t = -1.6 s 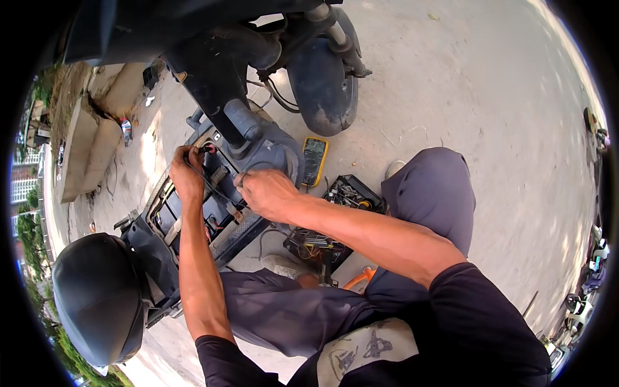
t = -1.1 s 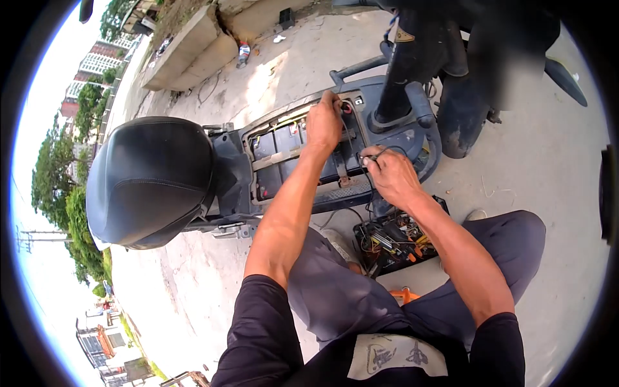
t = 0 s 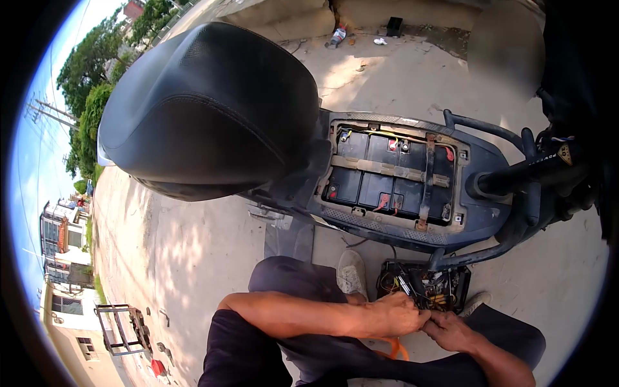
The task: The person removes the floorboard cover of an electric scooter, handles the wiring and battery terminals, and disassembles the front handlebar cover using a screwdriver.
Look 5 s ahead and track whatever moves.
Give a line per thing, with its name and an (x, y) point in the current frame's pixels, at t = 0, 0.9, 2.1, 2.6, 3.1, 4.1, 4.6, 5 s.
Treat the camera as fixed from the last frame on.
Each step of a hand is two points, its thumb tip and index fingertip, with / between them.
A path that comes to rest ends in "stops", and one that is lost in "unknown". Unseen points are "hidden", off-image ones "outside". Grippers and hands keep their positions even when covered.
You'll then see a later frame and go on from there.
multimeter test probes with leads: (426, 313) (421, 307) (422, 310) (424, 306) (426, 305) (425, 302) (425, 298) (429, 297)
left hand: (411, 323)/(418, 313) (400, 315)/(412, 302) (404, 315)/(413, 303) (406, 313)/(414, 303) (409, 310)/(418, 299) (452, 255)/(449, 236) (452, 159)/(455, 145) (453, 154)/(453, 147)
right hand: (422, 322)/(421, 324) (418, 314)/(418, 325) (421, 315)/(423, 327) (421, 312)/(420, 319) (425, 308)/(421, 319) (429, 298)/(426, 313) (433, 296)/(430, 310) (436, 293)/(432, 308)

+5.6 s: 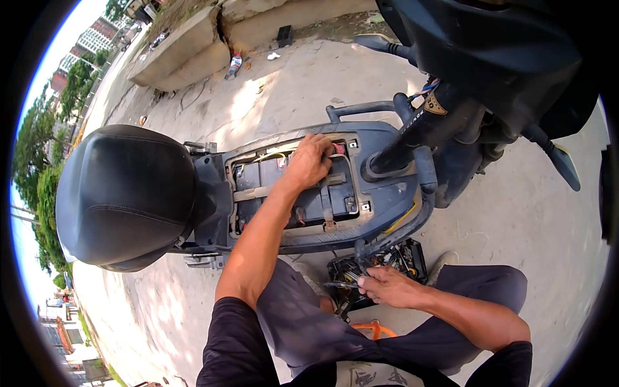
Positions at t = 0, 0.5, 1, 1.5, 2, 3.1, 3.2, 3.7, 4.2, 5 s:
multimeter test probes with leads: (352, 285) (351, 284) (344, 284) (346, 277) (344, 279) (346, 283) (347, 285) (347, 289) (340, 298) (349, 291)
left hand: (325, 160)/(326, 155) (325, 161)/(332, 149) (332, 159)/(339, 141) (322, 157)/(331, 148) (323, 148)/(328, 141) (332, 165)/(336, 149) (333, 171)/(337, 153) (344, 207)/(348, 197) (342, 255)/(337, 226) (328, 262)/(326, 238)
right hand: (358, 280)/(365, 293) (357, 280)/(365, 293) (348, 278)/(357, 292) (350, 270)/(359, 285) (349, 272)/(358, 285) (350, 276)/(359, 290) (350, 279)/(359, 292) (351, 285)/(360, 296) (339, 292)/(350, 304) (344, 289)/(353, 298)

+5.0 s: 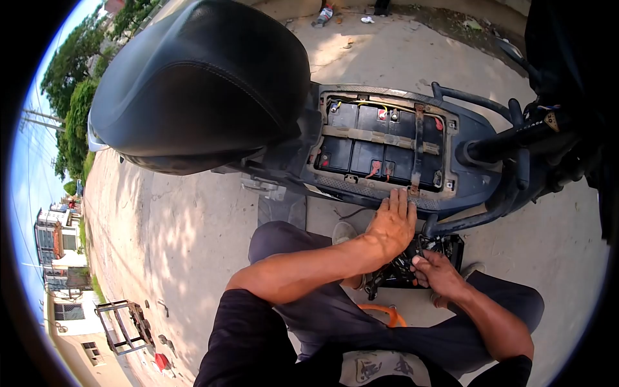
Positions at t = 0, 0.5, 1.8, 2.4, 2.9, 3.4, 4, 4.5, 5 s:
multimeter test probes with leads: (416, 261) (416, 263) (441, 268) hidden hidden hidden hidden hidden hidden
left hand: (402, 226)/(408, 202) (404, 224)/(409, 201) (406, 237)/(410, 213) (386, 243)/(380, 221) (395, 253)/(397, 229) (398, 256)/(402, 228) (362, 266)/(367, 237) (271, 258)/(257, 231) (296, 321)/(272, 313)
right hand: (413, 258)/(415, 270) (414, 262)/(415, 275) (433, 282)/(441, 260) (422, 293)/(426, 277) (418, 303)/(417, 283) (448, 308)/(453, 281) (446, 293)/(444, 273) (415, 275)/(408, 240) (376, 214)/(358, 180)

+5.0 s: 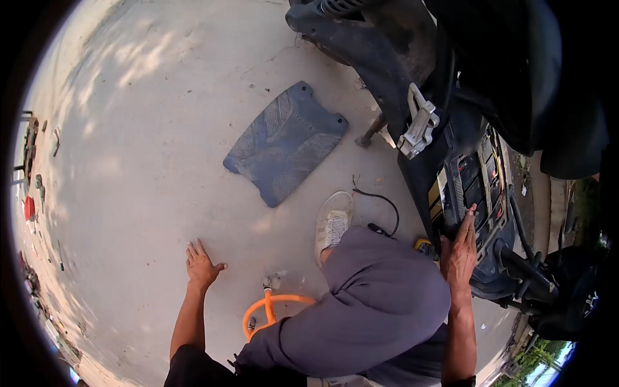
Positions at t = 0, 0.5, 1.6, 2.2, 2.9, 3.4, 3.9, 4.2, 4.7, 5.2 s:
black plastic tool tray full of tools: (388, 273) (388, 273) (387, 270) (407, 237) stops
left hand: (225, 268)/(194, 241) (231, 270)/(200, 243) (243, 274)/(219, 247) (279, 197)/(263, 178) (292, 202)/(283, 187) (313, 250)/(313, 237) (486, 375)/(493, 366) (383, 323)/(384, 316) (388, 276)/(392, 269) (408, 254)/(413, 248)
right hand: (446, 242)/(472, 212) (447, 239)/(472, 210) (392, 286)/(378, 281) (416, 257)/(404, 248) (407, 273)/(401, 267) (473, 331)/(475, 316) (516, 355)/(526, 349) (505, 339)/(516, 335) (520, 330)/(531, 327) (515, 335)/(528, 333)

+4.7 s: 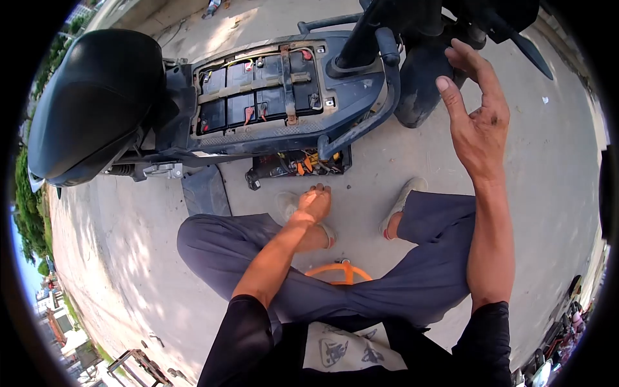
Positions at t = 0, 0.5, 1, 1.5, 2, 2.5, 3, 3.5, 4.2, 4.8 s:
left hand: (326, 201)/(326, 192) (332, 164)/(329, 158) (476, 128)/(488, 45) unknown
right hand: (443, 78)/(454, 45) (464, 89)/(478, 54) unknown

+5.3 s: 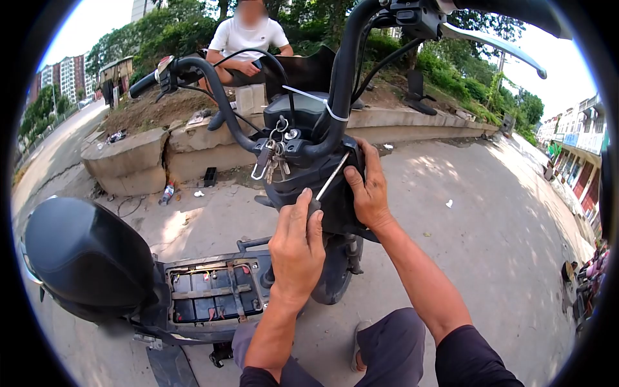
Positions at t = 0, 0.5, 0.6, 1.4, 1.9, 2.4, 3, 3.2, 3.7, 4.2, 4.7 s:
screwdriver with dark handle: (321, 193) (331, 180) (331, 185) (327, 194) (325, 190) (325, 191) (325, 190) (335, 194) (332, 203) (338, 192) (334, 196)
left hand: (319, 213)/(308, 190) (334, 199)/(323, 183) (341, 196)/(325, 183) (327, 199)/(313, 209) (316, 211)/(299, 211) (314, 219)/(298, 199) (317, 210)/(296, 208) (347, 221)/(327, 208) (276, 189)/(309, 191) (300, 158)/(341, 166) (304, 152)/(343, 159)
right hand: (347, 166)/(357, 141) (347, 164)/(357, 139) (348, 164)/(358, 139) (356, 174)/(330, 171) (339, 167)/(327, 168) (350, 160)/(334, 164) (347, 159)/(332, 163) (349, 159)/(334, 167) (351, 162)/(342, 174) (353, 155)/(343, 163) (348, 154)/(341, 167)

